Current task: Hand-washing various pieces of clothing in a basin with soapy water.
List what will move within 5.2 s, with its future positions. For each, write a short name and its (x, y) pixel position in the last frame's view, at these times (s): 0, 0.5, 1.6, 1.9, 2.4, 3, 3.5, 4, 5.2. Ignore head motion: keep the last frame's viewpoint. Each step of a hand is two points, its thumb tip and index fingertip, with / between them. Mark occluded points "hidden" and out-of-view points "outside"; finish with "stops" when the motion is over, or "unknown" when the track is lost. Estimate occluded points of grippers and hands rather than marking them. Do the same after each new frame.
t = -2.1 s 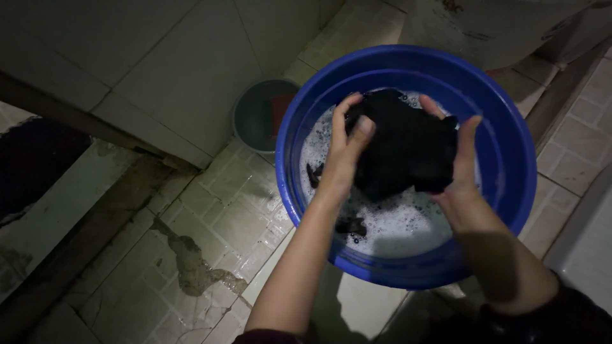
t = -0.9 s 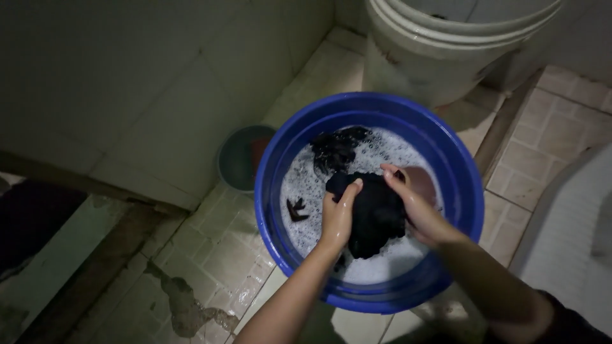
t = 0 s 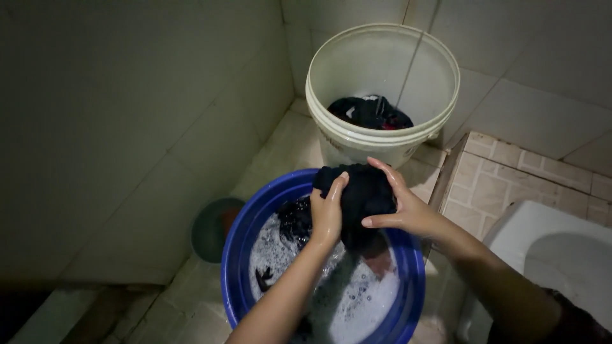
dark green-black garment: (360, 201) (384, 115) (362, 116) (362, 116) hidden hidden hidden hidden hidden
dark brown garment: (264, 279) (264, 279) (264, 279) (264, 279) (264, 279) (311, 318) (309, 304) (291, 284) (293, 292)
left hand: (343, 177)/(347, 179) (385, 100)/(363, 90) (330, 139)/(312, 124) (326, 175)/(309, 158) (303, 275)/(290, 247) (299, 289)/(294, 286) (294, 280)/(297, 281) (276, 254)/(283, 250) (277, 260)/(297, 256)
right hand: (366, 223)/(371, 159) (396, 150)/(407, 98) (385, 113)/(389, 97) (349, 179)/(353, 153) (314, 289)/(305, 272) (330, 323)/(329, 310) (341, 286)/(334, 274) (324, 312)/(324, 250) (337, 255)/(315, 253)

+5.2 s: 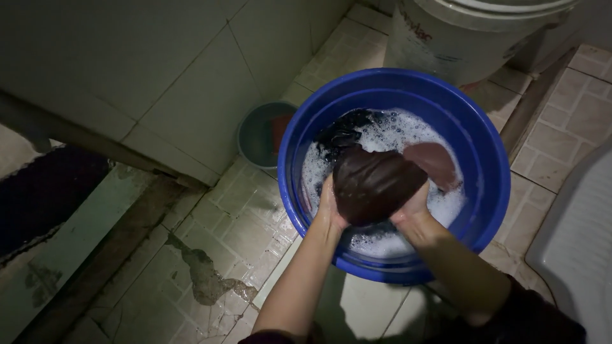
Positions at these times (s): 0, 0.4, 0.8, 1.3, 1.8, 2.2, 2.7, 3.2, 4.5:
dark brown garment: (375, 184) (370, 178) (367, 174) (380, 189) (386, 186) (391, 189) (388, 200) (398, 195) (410, 171)
left hand: (343, 165)/(365, 164) (333, 161)/(350, 159) (340, 162)/(342, 157) (380, 193)/(378, 172) (360, 167)/(376, 153) (401, 213)/(387, 163) (373, 187)/(389, 188) (373, 178)/(396, 171) (395, 161)/(395, 157)
right hand: (412, 164)/(386, 162) (406, 200)/(408, 136) (400, 164)/(391, 155) (399, 168)/(380, 173) (410, 160)/(389, 160) (406, 161)/(393, 157) (408, 158)/(386, 158) (413, 155)/(388, 151) (421, 169)/(408, 124)

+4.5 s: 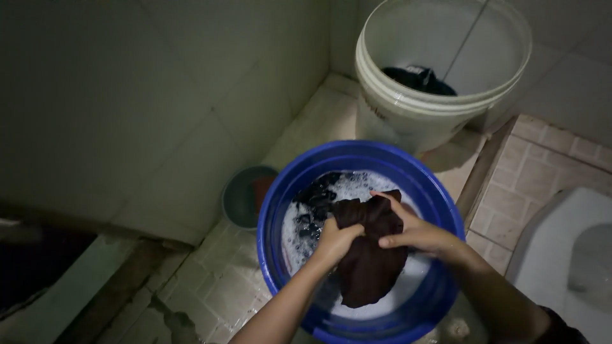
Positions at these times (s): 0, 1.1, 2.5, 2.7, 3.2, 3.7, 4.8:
dark brown garment: (369, 248) (438, 105) (407, 80) (407, 81) (404, 95) hidden hidden
black garment: (316, 199) (316, 199) (316, 199) (316, 199) (316, 199) (316, 199) (332, 234)
left hand: (361, 229)/(362, 224) (426, 112)/(413, 82) (420, 97)/(407, 75) (422, 87)/(411, 74) (384, 146)/(379, 111) (335, 254)/(322, 218) (293, 222)/(312, 215)
right hand: (381, 243)/(371, 195) (430, 129)/(450, 74) (429, 96)/(441, 83) (428, 94)/(440, 85) (428, 119)/(431, 107) (346, 295)/(339, 256) (356, 226)/(347, 223)

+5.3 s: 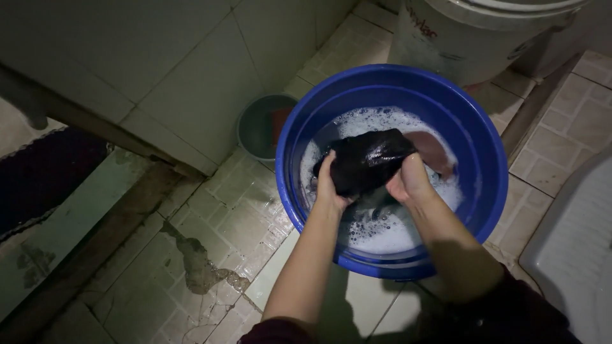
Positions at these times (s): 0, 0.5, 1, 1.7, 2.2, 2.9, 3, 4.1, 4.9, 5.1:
black garment: (366, 161) (356, 153) (366, 157) (353, 174) (355, 168) (377, 190) (377, 189) (462, 93) outside (501, 21)
left hand: (328, 153)/(348, 159) (327, 149)/(344, 145) (327, 146)/(351, 142) (317, 138)/(361, 144) (340, 150)/(334, 134) (368, 177)/(370, 139) (369, 175)/(374, 141) (465, 53)/(463, 3) outside outside
right hand: (398, 136)/(380, 139) (385, 123)/(383, 119) (384, 130)/(374, 129) (347, 190)/(353, 179) (369, 146)/(374, 145) (391, 156)/(372, 159) (397, 154)/(376, 151) (519, 22)/(491, 62) outside outside

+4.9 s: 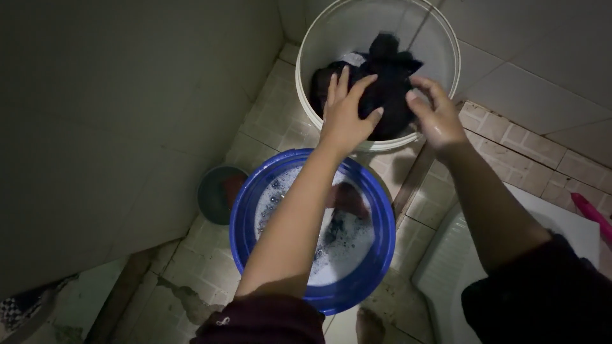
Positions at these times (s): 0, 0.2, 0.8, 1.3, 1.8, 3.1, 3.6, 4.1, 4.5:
black garment: (387, 91) (391, 110) stops
blue and white striped garment: (322, 250) (322, 250) (322, 250) (322, 250) (310, 259) (275, 325) (284, 325) stops
left hand: (377, 113)/(375, 74) (365, 133)/(357, 99) (318, 211)/(312, 190) (327, 272)/(315, 233) (314, 259)/(320, 254) (302, 269)/(304, 261) (303, 283)/(307, 269) (285, 265)/(306, 257) (280, 262)/(316, 254)
right hand: (412, 93)/(410, 83) (396, 125)/(396, 108) (339, 228)/(330, 211) (327, 279)/(324, 240) (330, 261)/(331, 251) (310, 280)/(324, 264) (329, 256)/(327, 252) (322, 270)/(324, 261) (337, 273)/(329, 241)

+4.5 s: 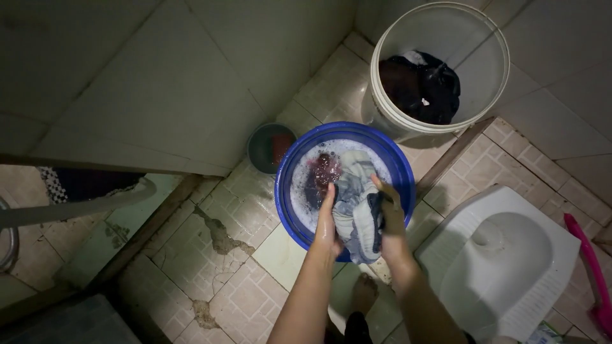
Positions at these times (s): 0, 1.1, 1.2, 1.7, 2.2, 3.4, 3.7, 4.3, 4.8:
blue and white striped garment: (360, 212) (390, 198) (399, 185) (471, 73) (440, 57) hidden hidden hidden hidden
dusty pink garment: (323, 174) (323, 174) (323, 174) (323, 174) (323, 174) (335, 184) (336, 184) (345, 198) (341, 192)
left hand: (334, 188)/(359, 190) (389, 171)/(389, 172) (402, 153)/(395, 154) (473, 52)/(459, 44) (440, 69)/(431, 56) (334, 202)/(326, 174) (334, 206)/(333, 186) (337, 200)/(327, 184) (334, 199)/(328, 181)
right hand: (381, 201)/(377, 178) (393, 167)/(390, 166) (412, 150)/(410, 148) (509, 55)/(499, 41) (490, 72)/(479, 64) (340, 207)/(344, 179) (338, 208)/(339, 183) (339, 199)/(339, 195) (338, 205)/(339, 182)

